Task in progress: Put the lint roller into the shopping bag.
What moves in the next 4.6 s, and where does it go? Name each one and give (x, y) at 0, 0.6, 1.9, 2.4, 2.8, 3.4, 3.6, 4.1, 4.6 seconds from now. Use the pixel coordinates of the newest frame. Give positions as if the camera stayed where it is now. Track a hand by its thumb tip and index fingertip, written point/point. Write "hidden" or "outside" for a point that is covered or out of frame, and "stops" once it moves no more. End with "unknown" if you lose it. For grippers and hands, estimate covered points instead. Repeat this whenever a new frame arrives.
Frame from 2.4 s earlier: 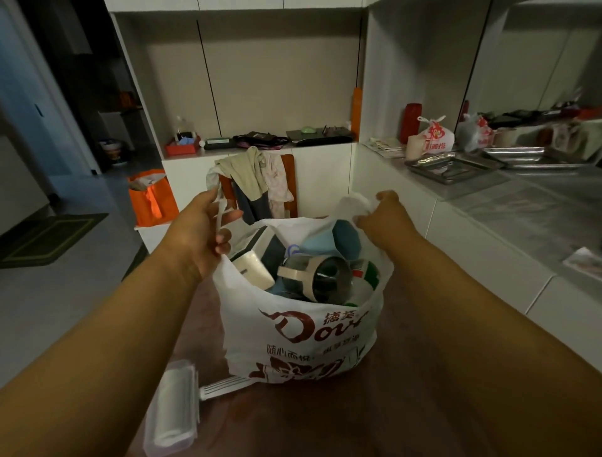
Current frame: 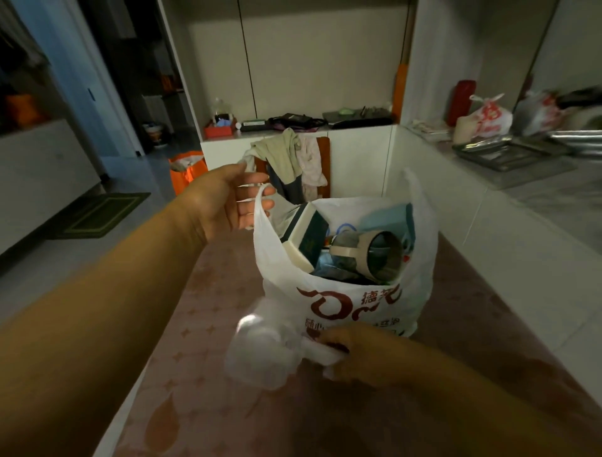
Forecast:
white lint roller with clear cover: (273, 346) (339, 201) (347, 227) stops
left hand: (244, 164)/(267, 181) (225, 162)/(259, 175) (278, 158)/(284, 164) (279, 162)/(271, 170) (280, 162)/(267, 172) (296, 146)/(300, 159) (291, 152)/(290, 166) (275, 159)/(263, 171) (273, 157)/(259, 168)
right hand: (320, 375)/(305, 349) (322, 248)/(325, 237) (410, 144)/(420, 148) (404, 145)/(421, 149) (401, 146)/(414, 150) (397, 143)/(406, 153) (396, 150)/(411, 158) (398, 150)/(415, 157) (404, 147)/(420, 153)

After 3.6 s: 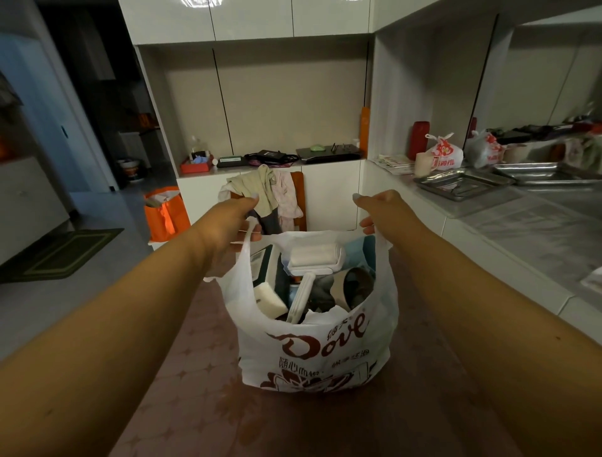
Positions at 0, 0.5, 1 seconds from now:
left hand: (258, 196)/(258, 207) (244, 201)/(233, 211) (242, 199)/(229, 208)

